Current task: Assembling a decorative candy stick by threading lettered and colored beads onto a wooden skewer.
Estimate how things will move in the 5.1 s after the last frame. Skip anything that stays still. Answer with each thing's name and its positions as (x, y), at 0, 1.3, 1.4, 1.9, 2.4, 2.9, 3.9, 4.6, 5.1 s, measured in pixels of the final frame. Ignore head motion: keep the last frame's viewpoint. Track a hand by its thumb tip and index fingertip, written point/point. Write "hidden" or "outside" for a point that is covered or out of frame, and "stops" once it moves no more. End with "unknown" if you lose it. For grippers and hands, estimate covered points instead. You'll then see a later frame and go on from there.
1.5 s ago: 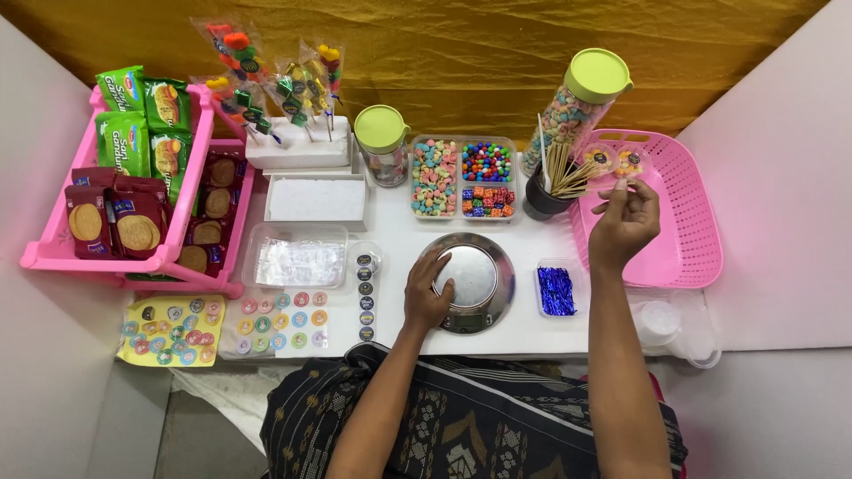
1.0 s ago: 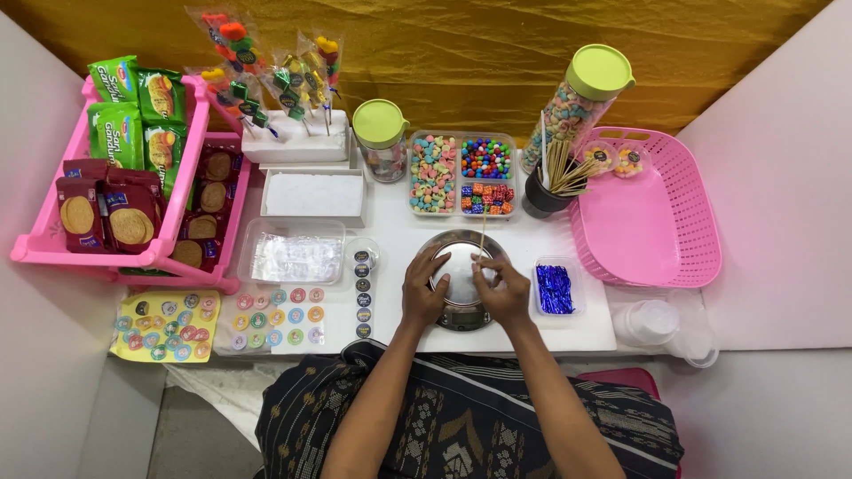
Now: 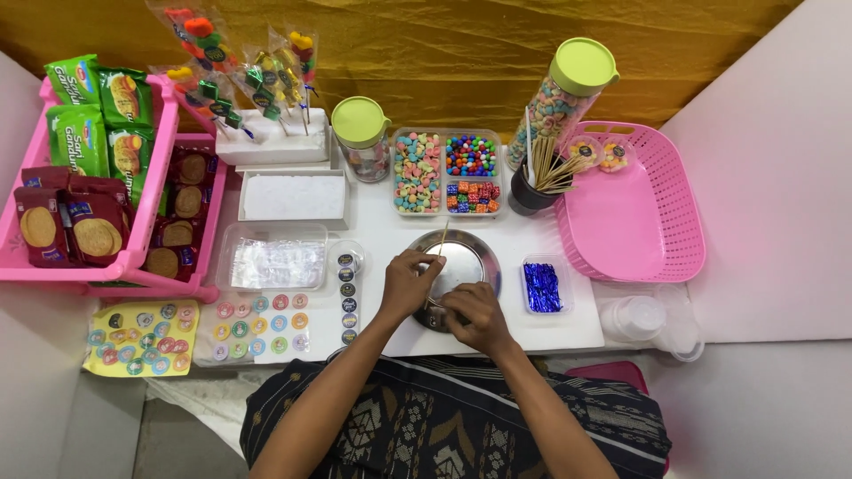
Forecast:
wooden skewer: (437, 266) (447, 285) (448, 284) (445, 284) (435, 278) (456, 286) (473, 281) (462, 277) (461, 276)
red dice bead: hidden (488, 190) (488, 189) (486, 205) (449, 257) (448, 257) (450, 256) (445, 252) (443, 250)
left hand: (444, 262)/(442, 260) (454, 283)/(451, 276) (454, 283)/(451, 277) (452, 283)/(449, 277) (438, 273)/(437, 267) (459, 284)/(454, 281) (450, 265)/(450, 254) (447, 250)/(446, 245) (444, 250)/(444, 245)
right hand: (446, 307)/(441, 308) (485, 199)/(492, 200) (485, 197)/(493, 199) (481, 209)/(488, 208) (456, 267)/(458, 255) (456, 265)/(451, 267) (475, 287)/(473, 277) (464, 285)/(461, 276) (463, 284)/(461, 275)

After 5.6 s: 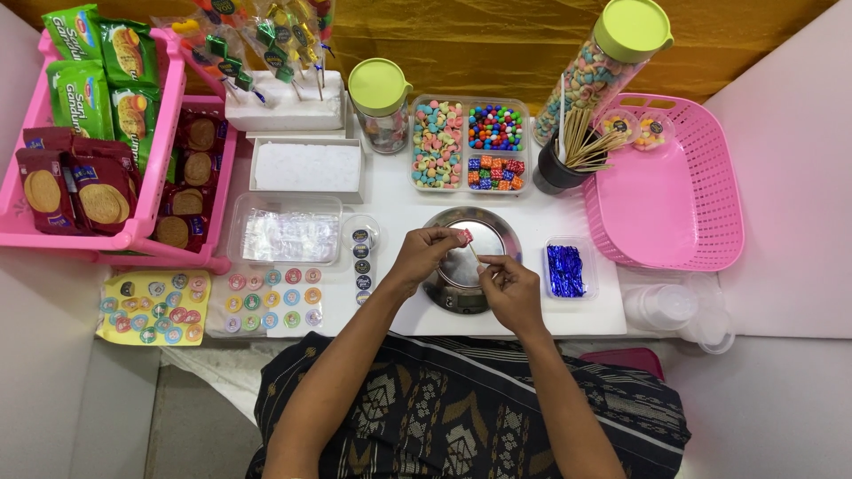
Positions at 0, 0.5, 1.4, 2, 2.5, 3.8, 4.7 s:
left hand: (467, 237)/(466, 233) (471, 244)/(471, 241) (464, 233)/(461, 233) (473, 245)/(471, 246) (474, 247)/(472, 248) (474, 253)/(475, 256) (471, 253)/(472, 258)
right hand: (481, 271)/(478, 262) (481, 268)/(478, 259) (483, 289)/(472, 288) (483, 283)/(472, 283) (481, 286)/(472, 281) (470, 290)/(465, 286) (471, 290)/(471, 280)

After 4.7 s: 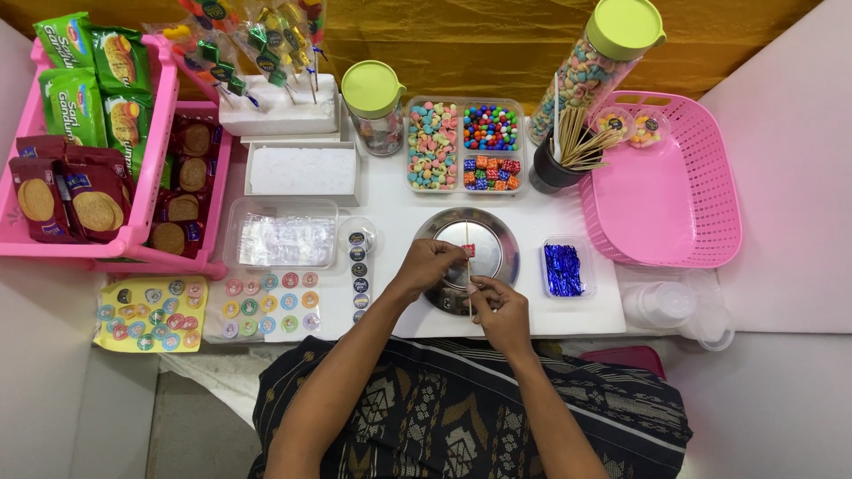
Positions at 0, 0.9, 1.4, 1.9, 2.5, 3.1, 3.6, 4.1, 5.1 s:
right hand: (469, 291)/(469, 281) (508, 179)/(511, 168) (511, 174)/(516, 160) (495, 176)/(502, 164) (475, 204)/(474, 211) (476, 211)/(469, 208) (477, 215)/(470, 214) (471, 216)/(466, 212) (469, 222)/(465, 215)

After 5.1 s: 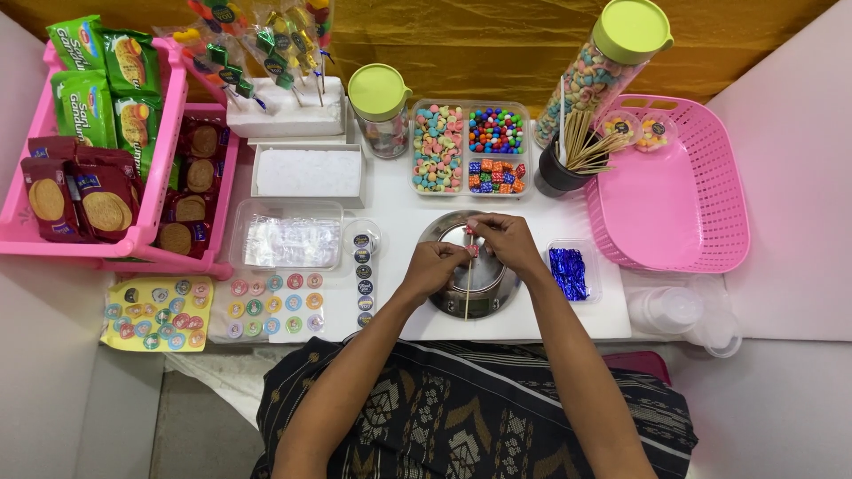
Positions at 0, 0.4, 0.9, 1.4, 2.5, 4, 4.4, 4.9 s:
left hand: (470, 258)/(470, 259) (469, 255)/(469, 254) (463, 247)/(463, 247) (469, 262)/(468, 257) (461, 237)/(459, 232) (460, 242)/(458, 237) stops
right hand: (473, 225)/(469, 218) (469, 227)/(470, 220) (467, 256)/(462, 218) (472, 247)/(471, 214) (468, 260)/(466, 229) (469, 244)/(465, 228) stops

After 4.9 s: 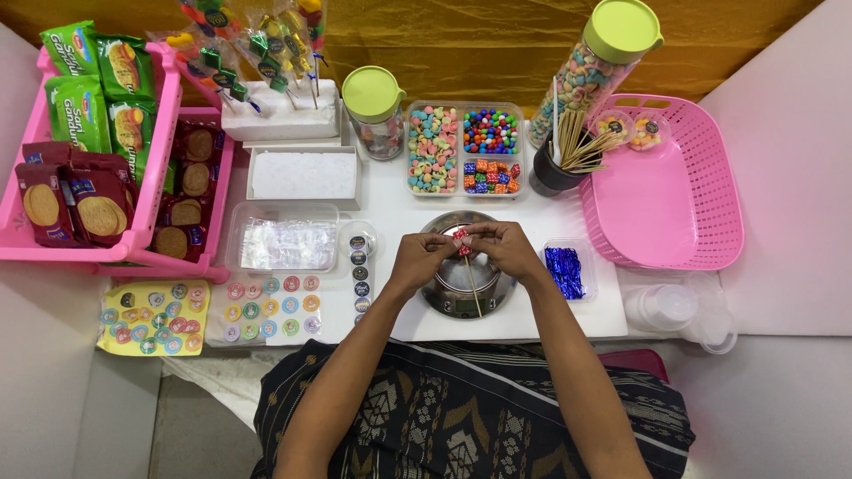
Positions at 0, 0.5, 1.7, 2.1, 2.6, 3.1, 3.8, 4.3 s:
red dice bead: hidden hidden hidden hidden (503, 175) (473, 195) (465, 215) (459, 222)
right hand: (467, 243)/(463, 229) (467, 238)/(463, 228) (498, 189)/(492, 184) (494, 182)/(500, 181) (495, 184)/(497, 177) (474, 198)/(475, 189) (466, 217)/(469, 206) (461, 222)/(459, 213)

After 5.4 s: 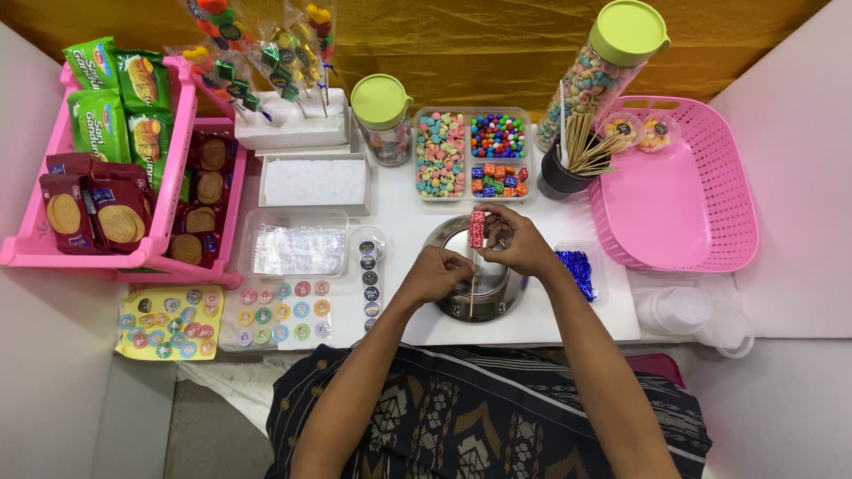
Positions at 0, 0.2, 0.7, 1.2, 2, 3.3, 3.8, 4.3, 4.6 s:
wooden skewer: (474, 263) (474, 264) (472, 265) (473, 265) (476, 266) (498, 259) (501, 260) (508, 254) (508, 254)
red dice bead: (475, 242) (475, 243) (473, 245) (473, 245) (474, 246) (486, 258) stops
red dice bead: (477, 230) (477, 231) (474, 233) (475, 233) (473, 235) (474, 258) stops
red dice bead: (478, 217) (478, 218) (476, 221) (476, 221) (471, 221) (464, 256) stops
left hand: (477, 273)/(479, 269) (476, 273)/(479, 269) (472, 269)/(475, 267) (474, 269)/(477, 266) (474, 271)/(477, 268) (462, 265)/(464, 248) stops
right hand: (482, 253)/(478, 209) (482, 255)/(479, 211) (482, 258)/(478, 215) (480, 258)/(477, 214) (481, 259)/(476, 214) (491, 267)/(489, 251) (494, 271)/(505, 276) (504, 277)/(509, 268) (504, 278)/(507, 279)

